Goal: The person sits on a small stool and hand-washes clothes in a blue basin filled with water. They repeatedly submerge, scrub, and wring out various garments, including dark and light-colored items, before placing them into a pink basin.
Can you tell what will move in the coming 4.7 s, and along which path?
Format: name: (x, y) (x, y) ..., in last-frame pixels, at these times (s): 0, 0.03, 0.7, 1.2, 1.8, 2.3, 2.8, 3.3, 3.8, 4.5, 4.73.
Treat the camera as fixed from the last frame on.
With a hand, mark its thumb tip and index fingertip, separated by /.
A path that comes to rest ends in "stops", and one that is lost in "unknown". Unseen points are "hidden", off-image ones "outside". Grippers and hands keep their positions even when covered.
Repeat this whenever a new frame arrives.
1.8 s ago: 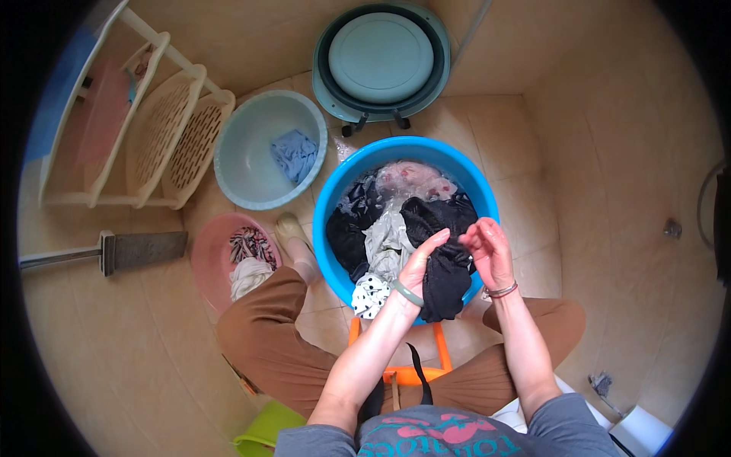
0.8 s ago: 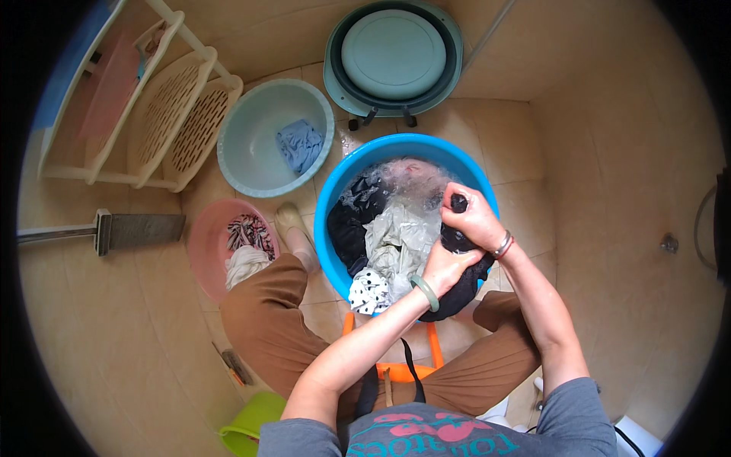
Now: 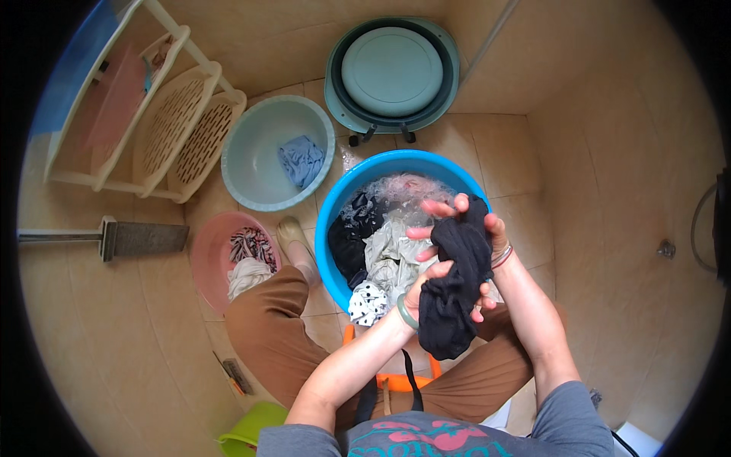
matte black garment: (455, 274) (461, 277) (460, 274) (472, 262) (468, 236) (474, 199) (518, 265) (500, 300) (482, 304) (438, 224) (476, 186)
left hand: (445, 264)/(489, 275) (450, 268)/(491, 276) (468, 275)/(452, 251) (465, 239)/(465, 233) (437, 192)/(470, 207) (449, 197)/(451, 184) (491, 283)/(506, 252) (469, 317)/(482, 317) (456, 308)/(469, 311) (420, 181)/(431, 177) (381, 168)/(406, 187)
right hand: (497, 219)/(458, 204) (491, 222)/(457, 205) (440, 202)/(440, 226) (448, 199)/(447, 165) (442, 300)/(428, 303) (508, 204)/(508, 194) (464, 246)/(457, 232) (434, 233)/(446, 258) (421, 232)/(432, 255) (443, 248)/(432, 212) (501, 192)/(474, 187)

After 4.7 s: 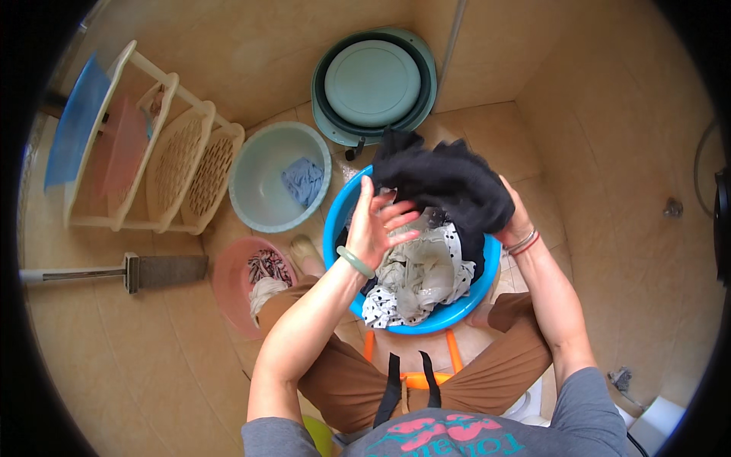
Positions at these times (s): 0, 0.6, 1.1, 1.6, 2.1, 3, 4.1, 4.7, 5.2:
matte black garment: (445, 181) (400, 214) (248, 247) (242, 284) (250, 272) stops
shiny black garment: (351, 254) (351, 254) (351, 254) (351, 254) (351, 254) (362, 254) (405, 202) (401, 230) (402, 228)
left hand: (363, 179)/(394, 192) (376, 178)/(396, 172) (222, 232)/(239, 220) (222, 286)/(229, 280) (267, 235)/(270, 235) (357, 248)/(354, 240) (374, 209)/(377, 209) (375, 228)/(370, 232) (378, 238)/(368, 237)
right hand: (481, 182)/(455, 182) (422, 231)/(405, 219) (262, 249)/(254, 231) (279, 241)/(280, 248) (364, 221)/(357, 229) (435, 276)/(430, 272) (447, 206)/(444, 204) (420, 218)/(434, 211) (449, 209)/(446, 206)

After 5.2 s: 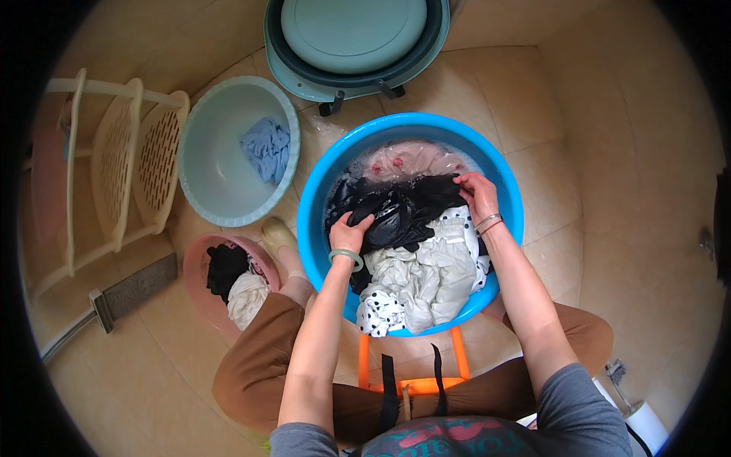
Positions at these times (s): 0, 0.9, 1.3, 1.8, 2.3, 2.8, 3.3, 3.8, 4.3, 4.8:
shiny black garment: (402, 209) (404, 211) (405, 214) (410, 198) (434, 236) (438, 217) (423, 219) (428, 224) (426, 217) (416, 225)
left hand: (371, 216)/(357, 212) (389, 201)/(367, 202) (388, 204)/(403, 197) (388, 200)/(388, 190) (415, 223)/(424, 226) (409, 224)/(422, 220) (404, 225)/(417, 221) (405, 224)/(418, 221) (404, 229)/(415, 224) (404, 225)/(411, 224)
right hand: (462, 180)/(459, 176) (424, 192)/(434, 188) (400, 235)/(417, 228) (439, 182)/(451, 178) (411, 210)/(416, 202) (410, 221)/(414, 220) (410, 236)/(415, 231) (411, 244)/(418, 240) (408, 232)/(413, 228) (408, 212)/(410, 211)

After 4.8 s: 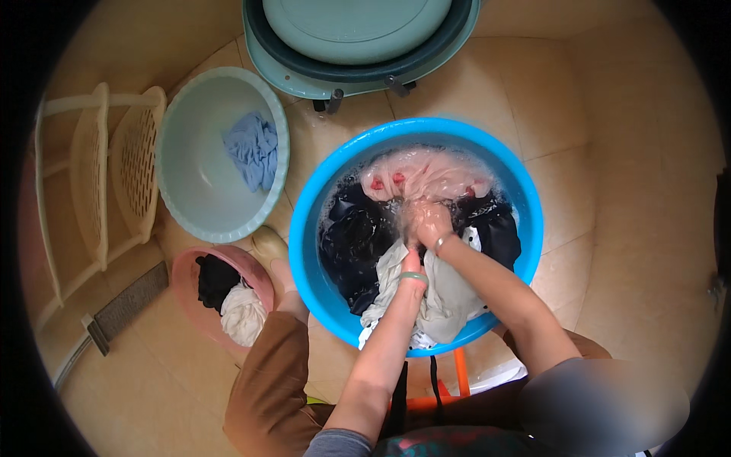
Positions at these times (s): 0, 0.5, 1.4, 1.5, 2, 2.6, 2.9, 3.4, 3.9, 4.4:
shiny black garment: (423, 234) (424, 234) (437, 240) (432, 228) (437, 239) (439, 240) (420, 224) (415, 228) (442, 239) (438, 227)
left hand: (408, 232)/(416, 229) (415, 226)/(418, 226) (410, 233)/(424, 225) (412, 233)/(424, 229) (407, 236)/(421, 226) (413, 234)/(428, 224) (421, 227)/(441, 224) (417, 232)/(434, 225) (412, 238)/(423, 229) (410, 235)/(428, 228)
right hand: (413, 220)/(417, 219) (414, 216)/(418, 211) (419, 263)/(424, 256) (417, 246)/(420, 240) (417, 265)/(424, 258) (416, 261)/(424, 255) (412, 206)/(416, 200) (413, 224)/(416, 218) (418, 256)/(425, 249) (413, 245)/(419, 235)

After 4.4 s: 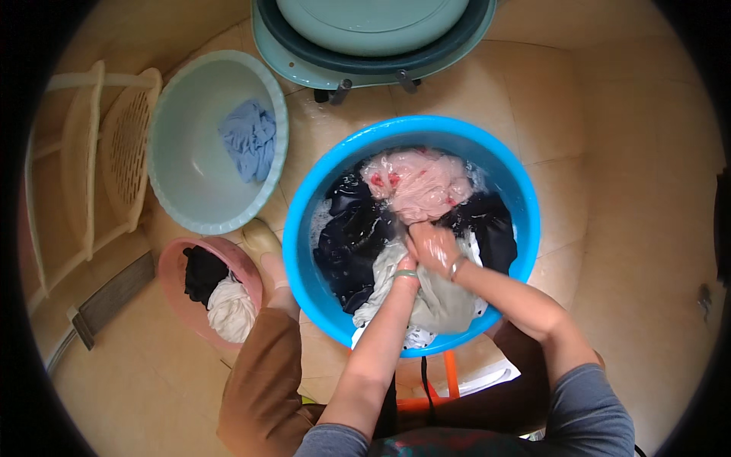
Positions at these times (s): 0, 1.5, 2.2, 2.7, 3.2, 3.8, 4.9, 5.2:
shiny black garment: (434, 228) (395, 227) (410, 286) (410, 278) (398, 201) (390, 227) (425, 257) (433, 242)
left hand: (405, 235)/(423, 229) (379, 202)/(361, 206) (378, 247)/(380, 236) (381, 249)/(387, 263) (398, 220)/(366, 191) (369, 203)/(389, 197) (376, 238)/(385, 222) (376, 255)/(336, 229)
right hand: (409, 245)/(415, 235) (404, 192)/(408, 181) (362, 348)/(359, 337) (385, 305)/(396, 309) (429, 207)/(439, 181) (394, 253)/(389, 241) (447, 207)/(437, 210) (492, 221)/(489, 192)

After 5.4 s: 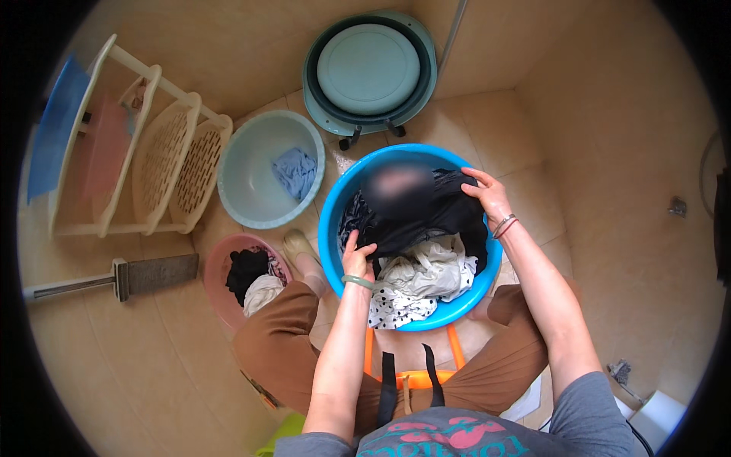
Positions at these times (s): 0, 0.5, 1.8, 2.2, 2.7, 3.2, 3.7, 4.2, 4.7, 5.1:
shiny black garment: (423, 211) (412, 221) (432, 208) (431, 215) (425, 212) (415, 217) (429, 213) (448, 241) (441, 236) (439, 236)
left hand: (374, 244)/(359, 227) (387, 214)/(403, 212) (420, 207)/(391, 187) (449, 233)/(441, 211) (422, 209)/(432, 205) (409, 207)/(436, 202) (429, 214)/(450, 212) (468, 256)/(473, 256) (468, 260)/(462, 249) (463, 261)/(457, 251)
right hand: (460, 190)/(458, 171) (438, 210)/(435, 185) (449, 191)/(439, 183) (432, 220)/(435, 195) (438, 230)/(434, 194) (432, 235)/(431, 209) (477, 201)/(461, 169) (438, 218)/(438, 195) (418, 218)/(410, 205) (413, 213)/(416, 210)

